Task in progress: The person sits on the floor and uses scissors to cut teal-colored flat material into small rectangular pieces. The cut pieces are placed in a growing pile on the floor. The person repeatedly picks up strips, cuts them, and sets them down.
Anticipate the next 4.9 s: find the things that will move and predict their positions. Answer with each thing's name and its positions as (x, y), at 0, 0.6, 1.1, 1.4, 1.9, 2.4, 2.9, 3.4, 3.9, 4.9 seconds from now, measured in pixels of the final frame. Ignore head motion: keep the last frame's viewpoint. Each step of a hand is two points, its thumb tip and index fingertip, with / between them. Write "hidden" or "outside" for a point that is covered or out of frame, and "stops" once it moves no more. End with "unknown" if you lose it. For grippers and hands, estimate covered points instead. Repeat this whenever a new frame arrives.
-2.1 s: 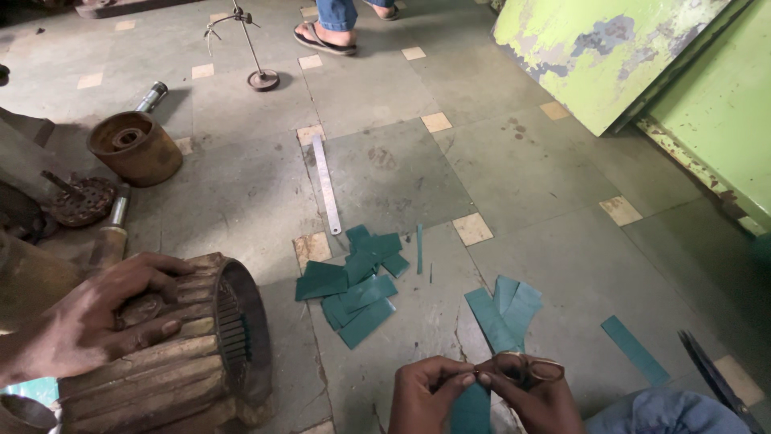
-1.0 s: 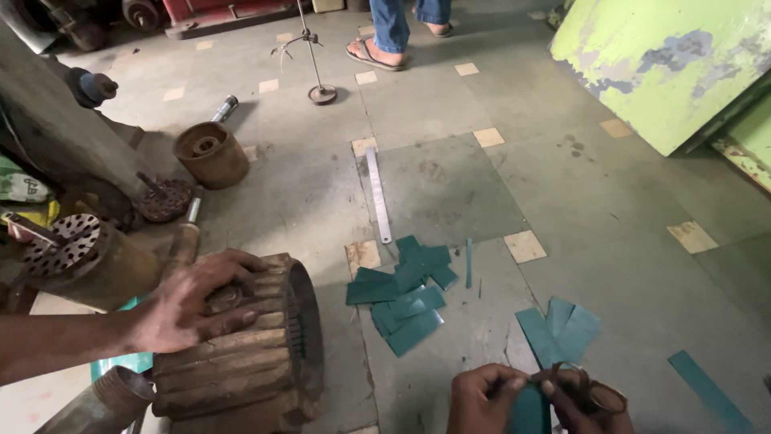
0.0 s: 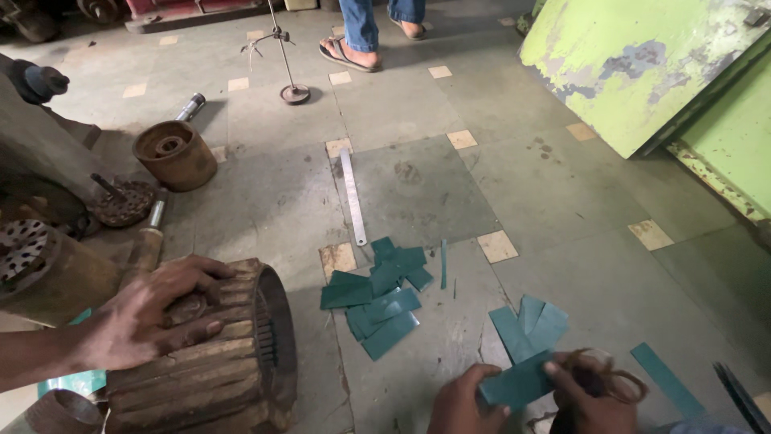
brass-handled scissors: (590, 386) (550, 388) (560, 384) (539, 382) (553, 394) (547, 387) (542, 390) (497, 382) (500, 365) (512, 409)
teal insulation strip: (520, 382) hidden hidden hidden (502, 404) (489, 394) (434, 361) (428, 365) (431, 367) (438, 374)
left hand: (220, 328)/(222, 310) (222, 325)/(220, 303) (223, 324)/(217, 301) (227, 322)/(217, 304) (226, 326)/(222, 307) (476, 352)/(465, 342) (463, 398)/(462, 378) (460, 409)/(460, 376) (458, 409)/(459, 382) (464, 363)/(441, 343)
right hand: (557, 369)/(559, 357) (508, 369)/(517, 368) (503, 384)/(508, 384) (501, 385)/(505, 385) (508, 391)/(509, 393) (516, 381)/(515, 373) (525, 366)/(525, 370) (476, 376)/(475, 360) (474, 358)/(469, 338) (482, 407)/(471, 390)

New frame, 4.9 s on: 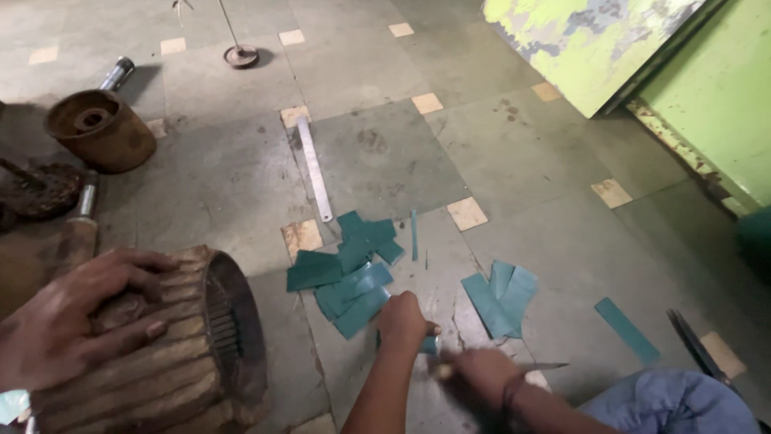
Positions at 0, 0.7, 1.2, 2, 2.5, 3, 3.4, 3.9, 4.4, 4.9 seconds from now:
brass-handled scissors: (484, 370) (469, 418) (507, 351) (498, 344) (473, 340) (471, 377) (467, 331) (472, 307) (467, 332) (504, 355)
teal insulation strip: (412, 344) (407, 337) (454, 353) (452, 354) (409, 332) (395, 328) (396, 331) (394, 327) (394, 336) (391, 346)
left hand: (437, 331)/(414, 314) (428, 352)/(422, 321) (429, 326)/(425, 322) (448, 335)/(442, 332) (416, 303)/(406, 279) (424, 319)/(415, 292) (420, 364)/(427, 339) (423, 370)/(425, 340) (429, 357)/(425, 344) (433, 341)/(432, 332)
right hand: (456, 372)/(445, 356) (449, 428)/(443, 415) (474, 343)/(475, 334) (470, 339)/(469, 332) (444, 342)/(446, 329) (450, 383)/(435, 366) (441, 331)/(452, 319) (444, 304)/(447, 290) (437, 326)/(437, 304) (472, 337)/(476, 332)

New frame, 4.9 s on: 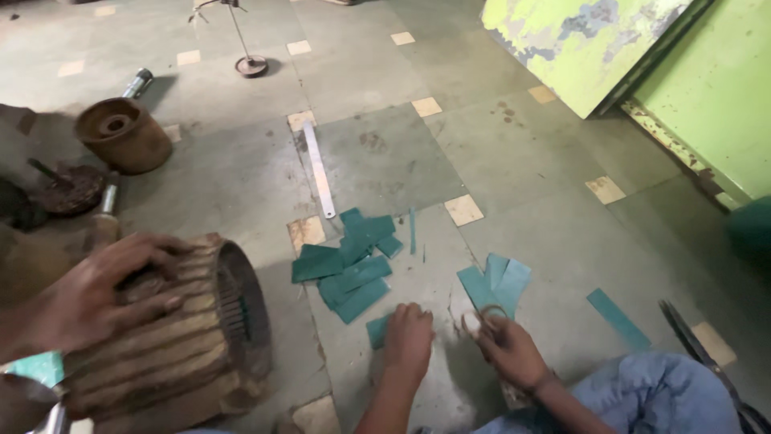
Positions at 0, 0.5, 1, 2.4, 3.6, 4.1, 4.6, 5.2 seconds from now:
brass-handled scissors: (496, 340) (455, 379) (447, 386) (497, 333) (495, 335) (503, 323) (473, 335) (473, 328)
teal insulation strip: (388, 329) (401, 308) (357, 232) (301, 233) stops
teal insulation strip: (478, 292) (478, 292) (478, 292) (464, 371) (452, 372) (425, 342) (404, 318) (404, 318)
left hand: (429, 329)/(429, 320) (413, 321)/(409, 298) (387, 258)/(387, 254) (451, 327)/(452, 319) (454, 332)/(456, 329) (435, 322)/(435, 319) (427, 360)/(430, 331) (426, 346)/(430, 330)
right hand: (466, 323)/(470, 320) (439, 380)/(434, 360) (438, 395)/(429, 374) (467, 324)/(466, 325) (466, 332)/(464, 332) (483, 308)/(483, 307) (448, 333)/(451, 319) (448, 326)/(451, 311)

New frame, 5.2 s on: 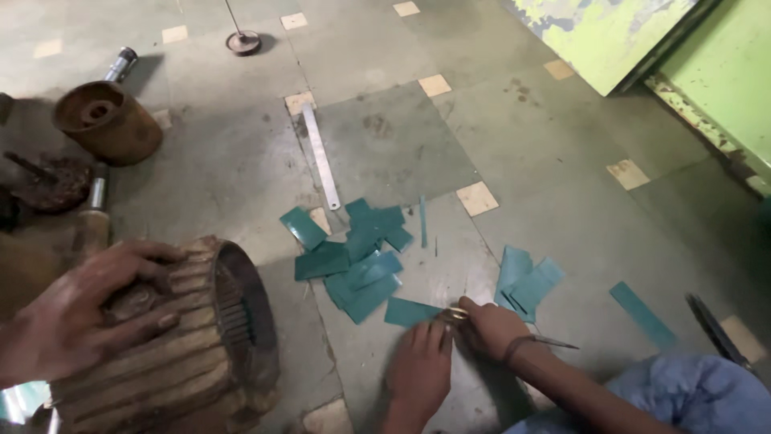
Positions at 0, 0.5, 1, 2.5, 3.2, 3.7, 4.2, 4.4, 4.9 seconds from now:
brass-handled scissors: (488, 325) (486, 344) (482, 390) (514, 326) (518, 334) (510, 323) (495, 327) (484, 330) (483, 313)
teal insulation strip: (414, 315) (433, 322) (412, 316) (470, 364) (475, 371) (441, 341) (415, 317) stops
left hand: (440, 346)/(443, 329) (450, 311)/(405, 283) (442, 335)/(438, 311) (460, 329)/(459, 324) (463, 331)/(463, 327) (453, 314)/(448, 313) (448, 355)/(443, 332) (455, 362)/(444, 330) (445, 355)/(440, 333)
right hand: (462, 324)/(465, 308) (464, 343)/(461, 329) (461, 400)/(450, 386) (477, 321)/(477, 322) (479, 330)/(478, 329) (483, 315)/(486, 300) (465, 317)/(469, 306) (460, 331)/(461, 314) (460, 315)/(454, 290)

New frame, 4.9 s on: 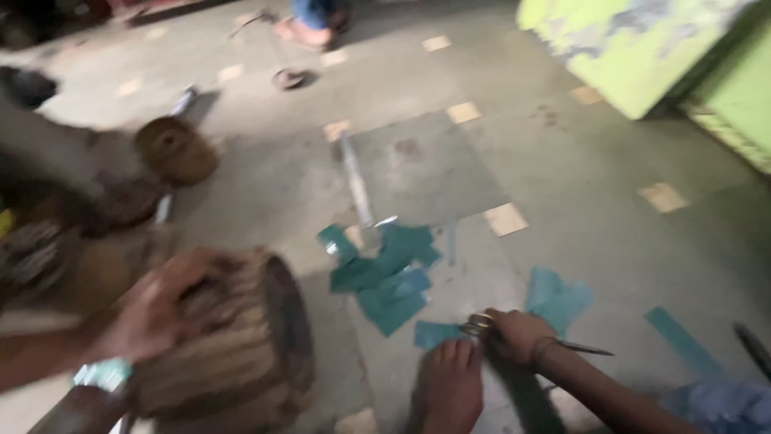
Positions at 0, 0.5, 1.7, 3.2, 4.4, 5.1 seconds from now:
brass-handled scissors: (512, 334) (517, 343) (519, 418) (576, 427) (541, 350) (543, 320)
teal insulation strip: (441, 335) (461, 348) (462, 338) (366, 299) stops
teal insulation strip: (566, 306) (566, 306) (566, 306) (561, 307) (498, 379) (499, 334)
left hand: (473, 374)/(468, 352) (471, 324)/(460, 335) (477, 351)/(457, 321) (564, 286)/(552, 280) (485, 337)/(485, 330) (487, 314)/(486, 304)
right hand: (488, 335)/(482, 310) (488, 351)/(487, 328) outside/(483, 422) (490, 420)/(487, 409) (509, 337)/(510, 343) (508, 324)/(507, 326)

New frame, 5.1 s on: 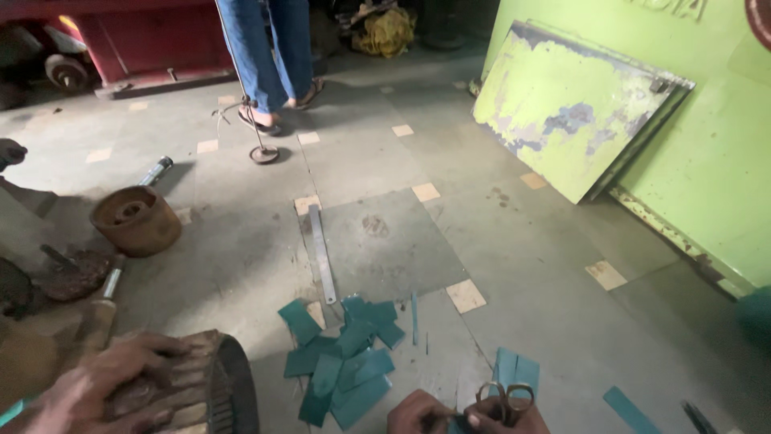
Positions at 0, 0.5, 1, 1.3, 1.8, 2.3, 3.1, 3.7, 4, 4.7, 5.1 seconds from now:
brass-handled scissors: (504, 406) (498, 396) (488, 401) (483, 395) (535, 389) (501, 399) (500, 406) (504, 403) (491, 403) (456, 411) outside
teal insulation strip: (459, 426) (456, 416) (453, 408) (451, 403) (479, 404) (469, 424) (462, 433) (464, 429) (463, 426) (396, 429) (396, 425)
left hand: (443, 404)/(442, 393) (180, 367)/(194, 361) (176, 386)/(192, 360) (173, 401)/(175, 371) (175, 409)/(180, 376) (166, 405)/(167, 378) (464, 410)/(464, 403) (462, 406)/(460, 400) (465, 399)/(459, 398) (441, 427)/(431, 412) (440, 418)/(429, 418)
right hand: (469, 411)/(469, 413) (459, 393)/(462, 393) (457, 401)/(461, 398) (450, 398)/(456, 394) (490, 386)/(497, 382) (469, 406)/(470, 408) (467, 414)/(469, 412) (473, 405)/(469, 398) (459, 392)/(459, 391) (444, 412)/(451, 402) (455, 433)/(443, 412)

